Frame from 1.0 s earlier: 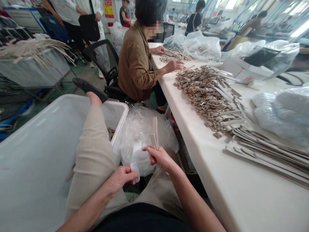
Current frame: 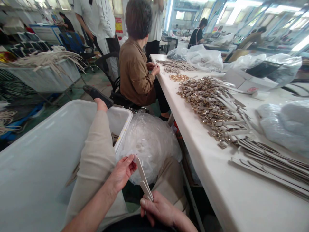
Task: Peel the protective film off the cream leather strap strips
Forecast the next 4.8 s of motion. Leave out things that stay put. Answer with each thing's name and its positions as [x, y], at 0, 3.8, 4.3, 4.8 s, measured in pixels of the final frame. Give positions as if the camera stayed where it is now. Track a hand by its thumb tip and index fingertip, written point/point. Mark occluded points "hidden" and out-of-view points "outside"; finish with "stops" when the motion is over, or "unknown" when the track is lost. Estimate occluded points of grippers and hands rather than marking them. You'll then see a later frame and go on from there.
cream leather strap: [141, 171] [101, 189] [99, 188] [108, 185]
cream leather strap: [145, 189] hidden [131, 191] [145, 191]
clear plastic film sleeve: [134, 160] [73, 180] [81, 181] [87, 179]
left hand: [134, 156]/[134, 157] [85, 186]/[90, 184] [101, 191]/[105, 188] [99, 188]/[97, 189]

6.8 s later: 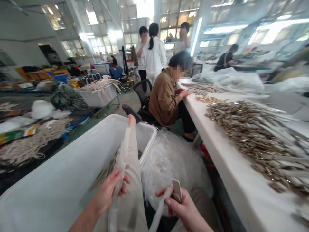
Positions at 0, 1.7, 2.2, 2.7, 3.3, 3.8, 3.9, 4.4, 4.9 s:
cream leather strap: [118, 187] [115, 184] [46, 166] [102, 184] hidden hidden hidden hidden hidden
cream leather strap: [177, 190] [179, 177] [188, 195] [196, 211] [184, 217] [183, 218] [184, 218] [183, 217] [190, 202]
cream leather strap: hidden hidden hidden hidden hidden hidden hidden [188, 219] [205, 220]
clear plastic film sleeve: [116, 197] [97, 194] [40, 186] [101, 195] hidden hidden hidden hidden hidden
right hand: [165, 200]/[158, 198] [166, 180]/[168, 187] unknown

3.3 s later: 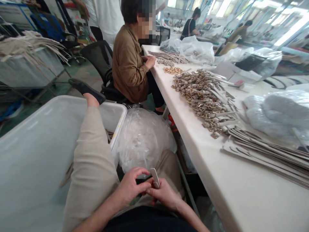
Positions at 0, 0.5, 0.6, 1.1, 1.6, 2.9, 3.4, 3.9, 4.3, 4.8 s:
cream leather strap: [155, 178] [154, 179] [156, 177] [154, 178] [160, 163] [161, 141] [160, 141] [149, 144] [160, 134] [141, 153]
cream leather strap: hidden hidden hidden [158, 178] [171, 172] [166, 149] [166, 149] [159, 151] [166, 141] [146, 157]
clear plastic film sleeve: hidden hidden hidden hidden [145, 151] [147, 151] [150, 160] [159, 171] [152, 166] [100, 161]
left hand: [147, 181]/[148, 175] [152, 182]/[153, 183] [150, 180]/[151, 182] [149, 173]/[147, 176] [145, 151]/[143, 148] [137, 153]/[147, 154] [138, 164]/[139, 159] [159, 169]/[159, 163] [147, 179]/[143, 182] unknown
right hand: [144, 191]/[143, 190] [146, 188]/[141, 187] [148, 184]/[142, 184] [152, 185]/[149, 185] [164, 172]/[159, 181] [159, 152]/[150, 151] [157, 156]/[158, 160] [152, 161]/[153, 163] [157, 148]/[158, 150] [143, 163]/[145, 168]

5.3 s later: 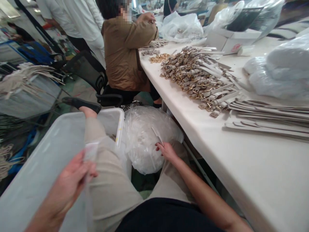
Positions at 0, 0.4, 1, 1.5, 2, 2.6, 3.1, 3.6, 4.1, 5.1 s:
cream leather strap: [157, 135] [146, 138] [143, 129] [151, 158] [148, 162] [102, 169] [73, 218] [67, 214] [73, 207] [93, 202]
cream leather strap: [152, 149] [153, 144] [150, 135] [161, 164] [157, 170] [136, 168] [107, 199] [105, 195] [110, 190] [124, 166]
clear plastic film sleeve: [126, 164] [144, 161] [148, 165] [138, 156] [139, 156] [74, 164] [47, 226] [40, 215] [52, 212] [74, 204]
right hand: [155, 145]/[154, 149] [143, 154]/[146, 158] [144, 141]/[146, 144] [155, 166]/[159, 185] [153, 173]/[155, 186] [125, 177]/[133, 187] [97, 205]/[110, 209] [96, 205]/[115, 206] [99, 201]/[118, 205] [110, 179]/[112, 181]

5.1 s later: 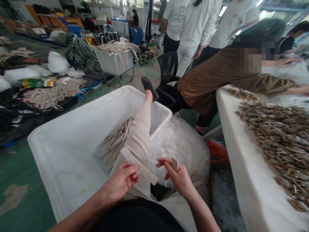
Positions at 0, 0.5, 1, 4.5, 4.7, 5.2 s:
cream leather strap: [140, 168] [139, 174] [133, 151] hidden hidden hidden
cream leather strap: [175, 164] [178, 193] [200, 188] [187, 167] [198, 170] [179, 169]
clear plastic film sleeve: hidden hidden hidden [183, 175] [185, 179] [169, 177]
left hand: [139, 167]/[136, 165] [136, 161]/[141, 160] [135, 142]/[136, 137] [174, 170]/[176, 163] [186, 180]/[184, 175] [181, 190]/[169, 197]
right hand: [160, 164]/[155, 165] [160, 193]/[154, 195] [184, 180]/[171, 181] [180, 171]/[183, 176] [187, 172]/[190, 178] [174, 178]/[173, 166]

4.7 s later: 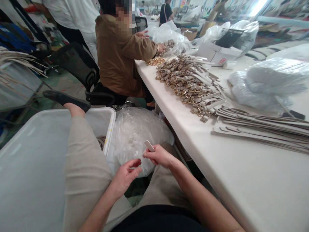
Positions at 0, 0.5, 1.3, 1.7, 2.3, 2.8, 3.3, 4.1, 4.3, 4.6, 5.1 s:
cream leather strap: [150, 146] [144, 155] [158, 152] [149, 159] [149, 165] [141, 173] [141, 171] outside outside [60, 216] [72, 207]
clear plastic film sleeve: [144, 164] [130, 175] [110, 160] [139, 173] [133, 166] [135, 165] [133, 165] hidden outside [34, 224] [52, 211]
left hand: [141, 166]/[143, 160] [130, 189]/[128, 202] [108, 159]/[112, 151] [142, 168]/[142, 172] [134, 161]/[131, 162] [136, 160]/[132, 162] [141, 167]/[142, 171] outside outside [63, 219]/[73, 213] [77, 210]/[88, 199]
right hand: [143, 155]/[147, 159] [142, 166]/[138, 157] [154, 154]/[153, 163] [144, 161]/[144, 176] [144, 172]/[143, 182] [138, 184]/[139, 196] [136, 183]/[136, 194] [83, 205]/[104, 208] [84, 208]/[111, 204] [83, 211]/[103, 207] [95, 198]/[95, 189]

